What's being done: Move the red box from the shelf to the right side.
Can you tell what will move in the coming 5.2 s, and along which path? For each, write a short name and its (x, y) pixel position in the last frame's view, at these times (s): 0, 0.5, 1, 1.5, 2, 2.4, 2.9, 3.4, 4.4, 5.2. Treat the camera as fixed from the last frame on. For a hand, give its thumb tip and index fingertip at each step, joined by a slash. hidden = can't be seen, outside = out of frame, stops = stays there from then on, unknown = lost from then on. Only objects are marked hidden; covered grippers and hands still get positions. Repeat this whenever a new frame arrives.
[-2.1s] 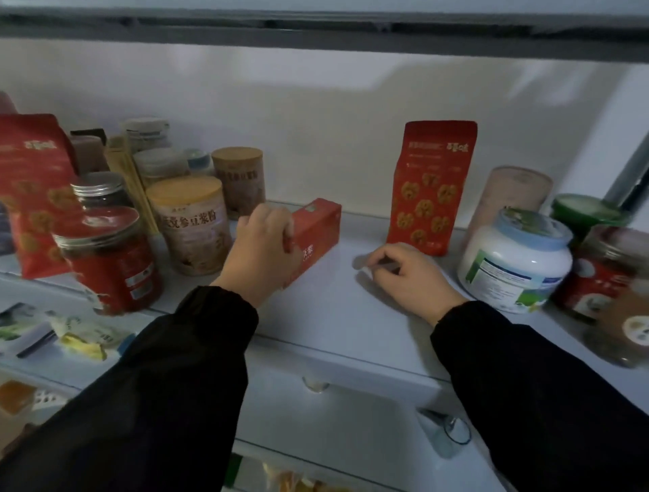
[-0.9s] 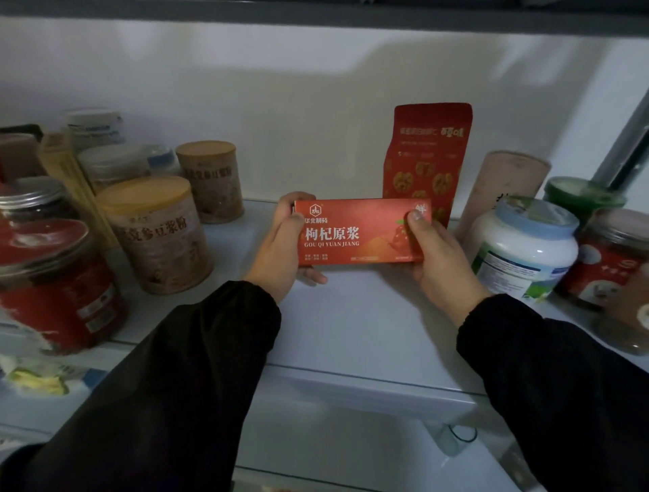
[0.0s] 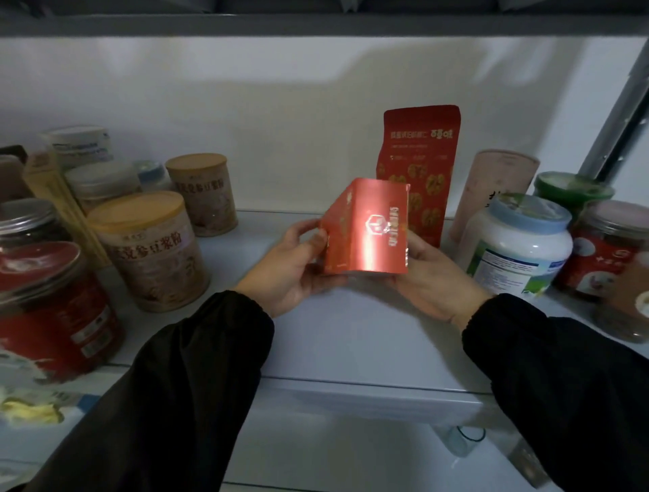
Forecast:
red goji juice box: (365, 228) (335, 260) (355, 226) (353, 234) (357, 210) (355, 211) (353, 227) (356, 254) (462, 303) (524, 306)
left hand: (328, 235)/(325, 228) (310, 224)/(329, 242) (306, 218)/(303, 204) (293, 211)/(315, 224) (279, 198)/(313, 206) (271, 197)/(313, 209) (304, 222)/(303, 193) (333, 265)/(317, 216) (347, 298)/(343, 262) (467, 389)/(455, 334)
right hand: (373, 257)/(359, 221) (372, 251)/(367, 226) (392, 222)/(397, 205) (424, 197)/(398, 202) (429, 206)/(400, 202) (425, 208)/(399, 207) (402, 216)/(407, 194) (385, 261)/(381, 224) (518, 339)/(530, 281) (642, 370)/(626, 295)

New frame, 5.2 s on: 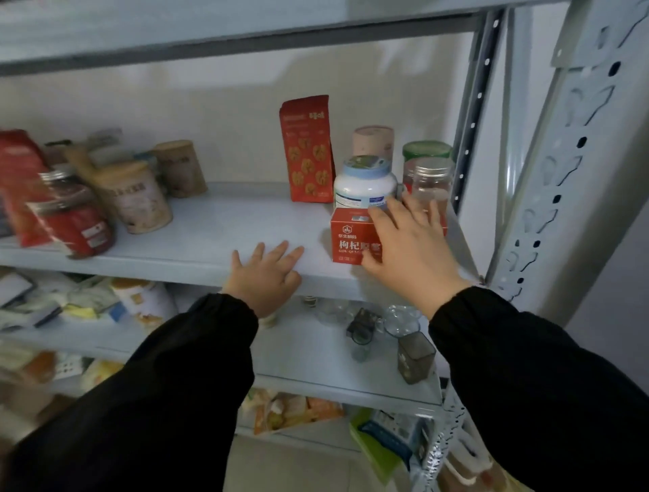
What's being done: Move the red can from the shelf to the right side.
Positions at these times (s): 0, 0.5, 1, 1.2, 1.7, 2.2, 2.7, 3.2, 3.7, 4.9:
red goji juice box: (370, 235) (397, 245) stops
red-labelled clear can: (74, 225) (74, 225) (76, 223) (81, 221) (135, 217) (223, 180) (225, 184) (232, 187) (233, 184) (237, 183)
left hand: (291, 271)/(299, 244) (183, 274)/(182, 250) (81, 235)/(37, 228) (95, 233)/(48, 217) (101, 222)/(120, 207) (215, 180)/(214, 174) (192, 173)/(209, 172) (202, 170)/(216, 180) (205, 172)/(225, 179) (203, 173)/(223, 182)
right hand: (367, 248)/(373, 208) (216, 268)/(224, 240) (147, 250)/(163, 230) (143, 241)/(154, 229) (156, 199)/(165, 222) (205, 182)/(221, 177) (207, 189)/(226, 173) (215, 182)/(234, 174) (236, 175)/(236, 173) (238, 166)/(238, 167)

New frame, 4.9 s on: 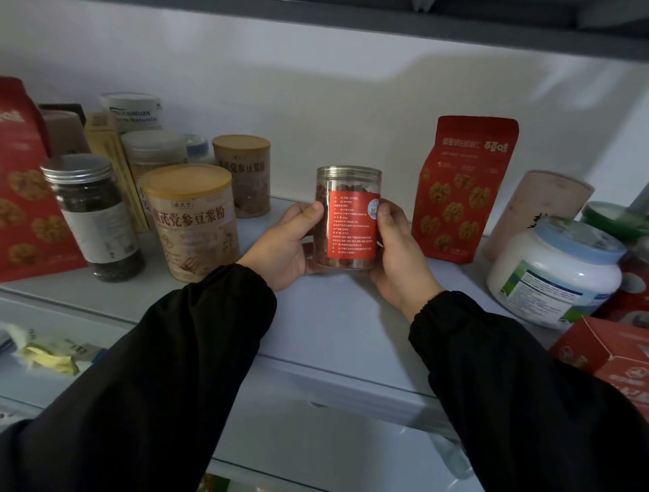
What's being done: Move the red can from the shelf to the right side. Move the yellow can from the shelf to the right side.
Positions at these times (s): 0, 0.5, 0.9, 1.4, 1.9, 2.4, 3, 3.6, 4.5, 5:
red-labelled clear can: (347, 218) (345, 216) (331, 219) (323, 223) (340, 234) (378, 251) (472, 286) (505, 302) (474, 261) (474, 261)
left hand: (324, 204)/(328, 215) (318, 199)/(329, 211) (293, 189)/(330, 202) (287, 187)/(329, 203) (318, 201)/(332, 210) (333, 258)/(348, 258) (363, 299)/(360, 270) (430, 380)/(412, 321) (355, 354)/(312, 308) (233, 250)/(157, 212)
right hand: (378, 203)/(364, 199) (376, 205)/(367, 195) (357, 217)/(362, 188) (353, 218)/(358, 187) (335, 240)/(378, 179) (368, 244)/(390, 215) (485, 310)/(496, 230) (538, 346)/(556, 247) (374, 355)/(362, 294) (266, 287)/(275, 254)

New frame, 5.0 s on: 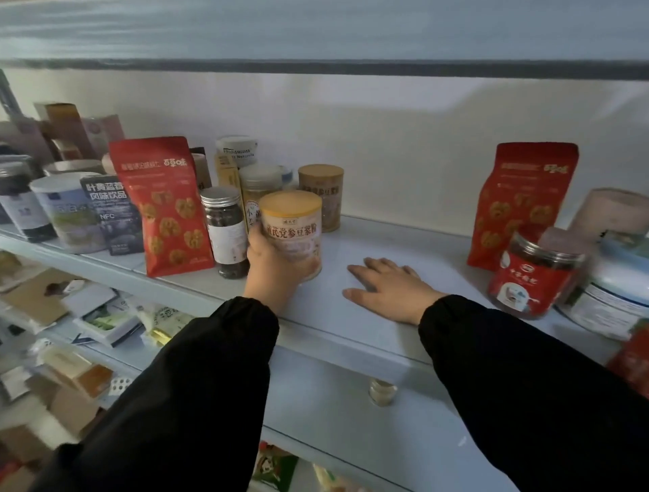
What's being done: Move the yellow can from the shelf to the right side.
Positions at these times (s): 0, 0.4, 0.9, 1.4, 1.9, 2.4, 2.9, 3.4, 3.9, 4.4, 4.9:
yellow soy milk powder can: (292, 234) (315, 232) (396, 218) (389, 222) (385, 216) (388, 215) (387, 216) (387, 213) (387, 216) stops
left hand: (322, 257)/(263, 228) (333, 241)/(296, 212) (360, 197)/(392, 214) (358, 200)/(393, 210) (357, 196)/(390, 205) (357, 197)/(392, 205) (365, 194)/(392, 209) (356, 197)/(388, 208) (359, 199)/(387, 207) (362, 201)/(382, 204) (363, 198)/(380, 209)
right hand: (346, 288)/(350, 262) (341, 277)/(353, 249) (392, 236)/(403, 212) (386, 212)/(389, 213) (393, 205)/(386, 208) (401, 210)/(395, 205) (393, 205)/(398, 204) (386, 211)/(391, 206) (406, 207)/(382, 211) (396, 210)/(397, 205) (416, 207)/(385, 207)

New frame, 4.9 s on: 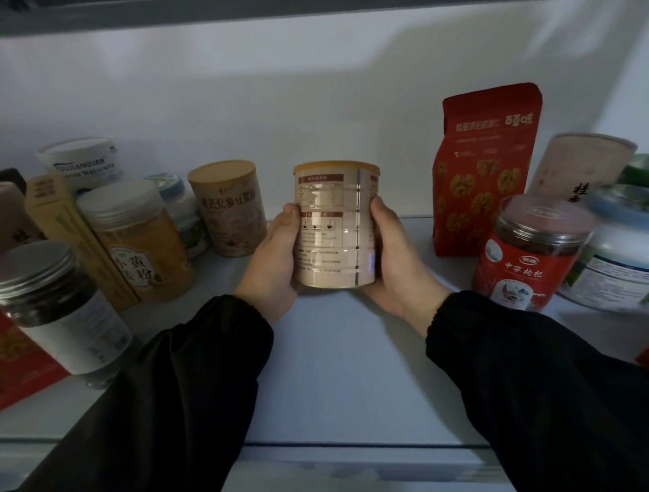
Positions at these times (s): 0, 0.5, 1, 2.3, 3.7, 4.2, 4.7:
yellow soy milk powder can: (336, 224) (327, 227) (326, 222) (306, 239) (498, 299) (584, 301) (581, 314)
left hand: (294, 202)/(320, 210) (307, 198)/(309, 206) (300, 197)/(312, 211) (273, 212)/(305, 215) (432, 355)/(433, 310) (423, 349)/(395, 299) (443, 388)/(395, 322)
right hand: (371, 201)/(327, 209) (346, 204)/(330, 210) (350, 209)/(334, 201) (320, 248)/(356, 182) (534, 328)/(551, 240) outside (558, 460)/(505, 358)

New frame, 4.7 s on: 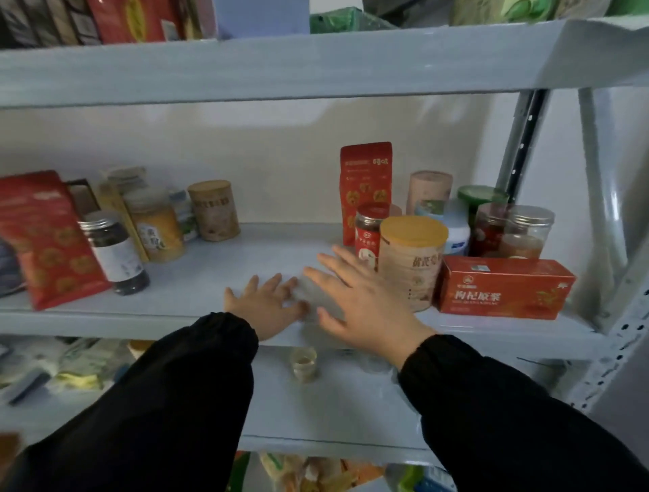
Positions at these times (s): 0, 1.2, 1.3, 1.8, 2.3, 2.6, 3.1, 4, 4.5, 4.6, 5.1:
yellow soy milk powder can: (214, 210) (214, 210) (214, 210) (213, 210) (237, 220) (251, 210) (253, 211) (254, 208) (255, 208) (258, 208) (260, 212)
left hand: (306, 301)/(293, 272) (230, 271)/(227, 252) (230, 272)/(227, 253) (231, 274)/(227, 251) (233, 274)/(220, 259) (233, 205)/(252, 220) (232, 207)/(257, 207) (235, 196)/(253, 206) (238, 199)/(259, 206) (234, 203)/(260, 207) (241, 197)/(260, 208)
right hand: (318, 301)/(309, 264) (238, 259)/(244, 241) (230, 254)/(241, 233) (207, 227)/(227, 203) (223, 238)/(249, 210) (239, 214)/(256, 204) (277, 200)/(257, 205) (275, 198)/(258, 202) (277, 195)/(261, 200) (283, 196)/(260, 200) (276, 192)/(265, 198)

